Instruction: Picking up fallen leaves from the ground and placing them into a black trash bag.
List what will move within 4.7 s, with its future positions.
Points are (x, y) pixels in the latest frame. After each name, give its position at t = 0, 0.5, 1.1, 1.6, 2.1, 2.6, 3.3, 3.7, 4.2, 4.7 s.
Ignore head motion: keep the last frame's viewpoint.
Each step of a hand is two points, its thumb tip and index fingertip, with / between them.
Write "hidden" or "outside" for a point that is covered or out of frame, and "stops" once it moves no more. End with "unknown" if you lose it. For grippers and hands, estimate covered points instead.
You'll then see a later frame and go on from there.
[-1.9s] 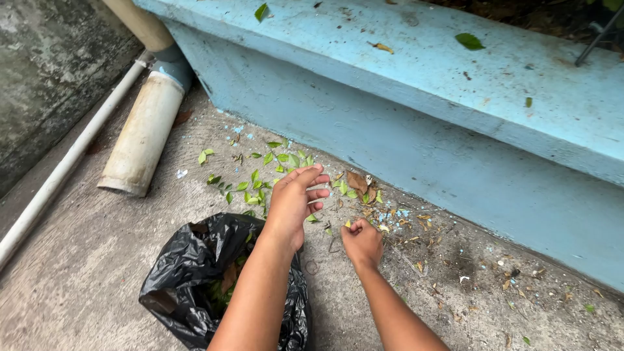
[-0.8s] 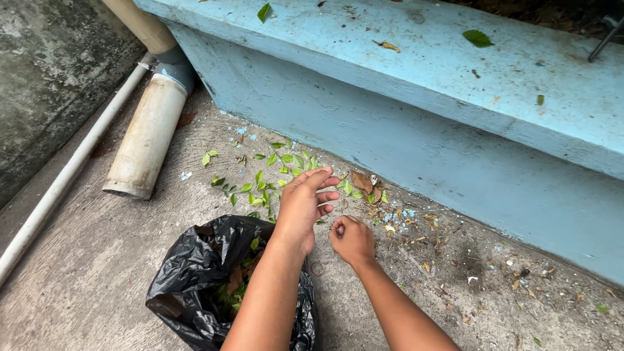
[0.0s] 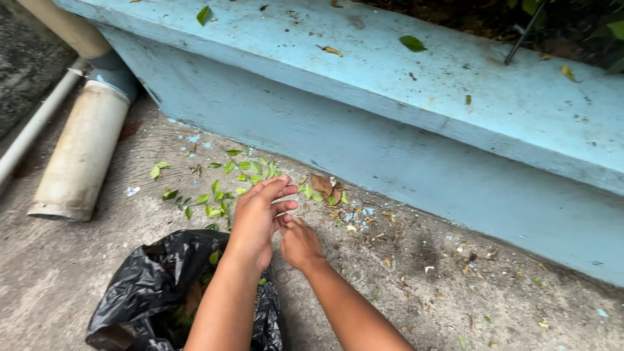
large dry brown leaf: (321, 184) (321, 184) (321, 184) (321, 184) (321, 184) (321, 184) (270, 275) (293, 244) (308, 215) (305, 201)
small dry tan leaf: (334, 197) (334, 197) (334, 197) hidden hidden hidden (276, 279) (299, 250) (306, 229) (305, 216)
left hand: (282, 179)/(286, 180) (251, 213)/(245, 210) (253, 202)/(235, 200) (286, 194)/(281, 197) (307, 199)/(301, 202) (311, 202)/(302, 205) (294, 192)/(288, 194) (287, 216)/(276, 220) (305, 221)/(301, 219) (304, 195)/(300, 191)
right hand: (284, 241)/(282, 233) (254, 226)/(255, 219) (254, 237)/(259, 235) (318, 212)/(320, 198) (332, 208)/(333, 190) (326, 213)/(334, 197) (271, 259)/(269, 252) (299, 226)/(298, 215) (325, 197)/(326, 188) (332, 201)/(330, 196)

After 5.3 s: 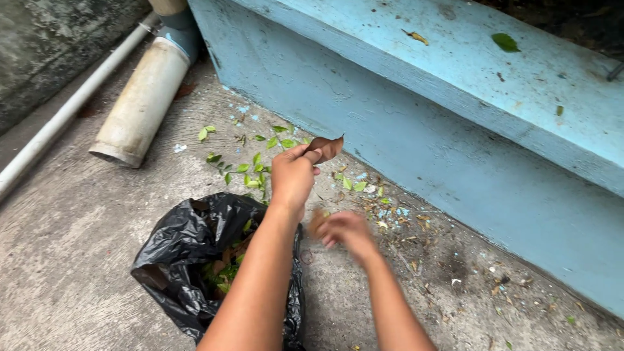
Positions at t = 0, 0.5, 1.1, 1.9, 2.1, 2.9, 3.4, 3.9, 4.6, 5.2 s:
large dry brown leaf: (326, 148) (346, 179) hidden hidden hidden hidden hidden hidden hidden hidden
left hand: (320, 151)/(323, 148) (335, 181)/(328, 175) (339, 160)/(332, 164) (344, 164)/(338, 167) (343, 162)/(336, 163) (373, 172)/(368, 171) (341, 187)/(338, 169) (332, 186)/(330, 190) (346, 170)/(349, 171) (276, 232)/(267, 220)
right hand: (326, 226)/(320, 222) (382, 181)/(362, 179) (301, 265)/(293, 260) (335, 215)/(337, 215) (307, 237)/(305, 235) (360, 194)/(361, 178) (349, 193)/(348, 186) (343, 193)/(340, 187) (358, 172)/(355, 170) (313, 214)/(312, 213)

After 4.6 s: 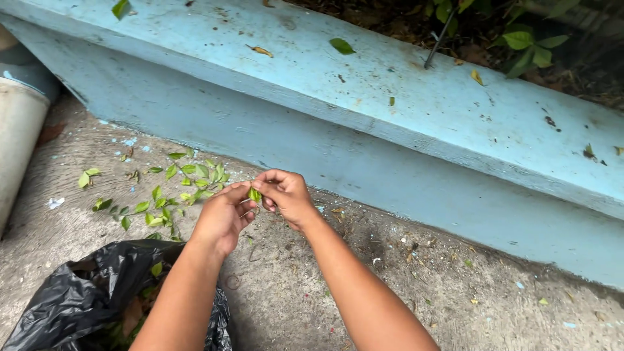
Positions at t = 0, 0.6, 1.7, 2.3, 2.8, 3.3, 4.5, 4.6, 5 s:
left hand: (245, 185)/(249, 185) (189, 269)/(178, 257) (280, 240)/(260, 222) (276, 241)/(254, 225) (275, 242)/(254, 227) (278, 243)/(254, 226) (264, 239)/(248, 221) (251, 229)/(243, 212) (245, 228)/(232, 212)
right hand: (257, 184)/(255, 182) (228, 235)/(227, 235) (307, 200)/(305, 196) (316, 199)/(311, 194) (317, 203)/(309, 193) (313, 202)/(305, 197) (290, 193)/(290, 190) (281, 203)/(279, 204) (306, 192)/(304, 190)

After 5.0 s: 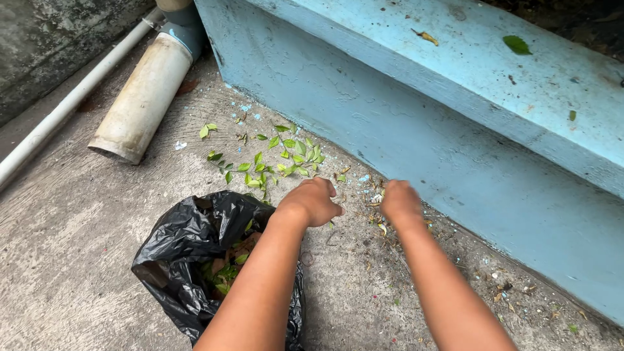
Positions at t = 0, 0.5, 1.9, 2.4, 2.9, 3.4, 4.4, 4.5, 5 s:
left hand: (341, 212)/(330, 194) (341, 203)/(332, 197) (323, 211)/(297, 201) (326, 211)/(301, 202) (324, 212)/(298, 203) (326, 215)/(300, 206) (332, 212)/(306, 204) (338, 213)/(312, 204) (343, 214)/(317, 206)
right hand: (393, 199)/(391, 197) (348, 205)/(346, 205) (369, 225)/(375, 221) (377, 218)/(375, 219) (372, 220)/(369, 218) (376, 218)/(375, 219) (402, 223)/(407, 216) (400, 228)/(404, 220) (411, 228)/(410, 224)

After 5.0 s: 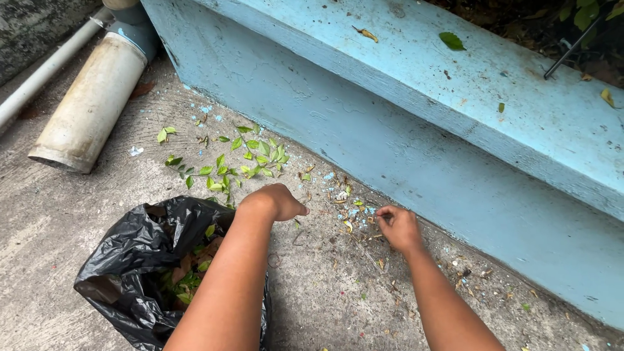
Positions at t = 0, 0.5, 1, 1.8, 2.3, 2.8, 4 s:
left hand: (308, 213)/(283, 205) (308, 214)/(284, 206) (309, 213)/(286, 207) (310, 214)/(287, 207) (313, 214)/(290, 206) (318, 211)/(309, 205) (255, 251)/(250, 244)
right hand: (379, 222)/(378, 217) (369, 226)/(371, 221) (379, 223)/(377, 221) (391, 224)/(390, 224) (388, 228)/(390, 227) (337, 204)/(337, 204) (272, 236)/(266, 232)

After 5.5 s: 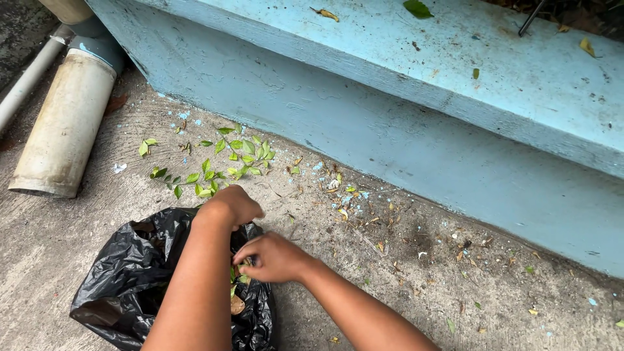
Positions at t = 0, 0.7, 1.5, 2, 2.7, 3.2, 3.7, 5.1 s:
small green leafy sprig: hidden (265, 151) (265, 151) (265, 151) (265, 151) (265, 151) (265, 151) (250, 197)
left hand: (260, 216)/(244, 218) (289, 216)/(264, 213) (264, 222)/(237, 216) (231, 182)/(230, 177) (204, 292)/(191, 280) (151, 278)/(139, 249) (202, 265)/(196, 246) (238, 193)/(239, 188)
right hand: (246, 261)/(239, 259) (348, 188)/(351, 186) (316, 177)/(319, 175) (331, 148)/(318, 146) (311, 162)/(305, 160) (266, 207)/(262, 206) (231, 182)/(228, 179) (244, 191)/(241, 190)

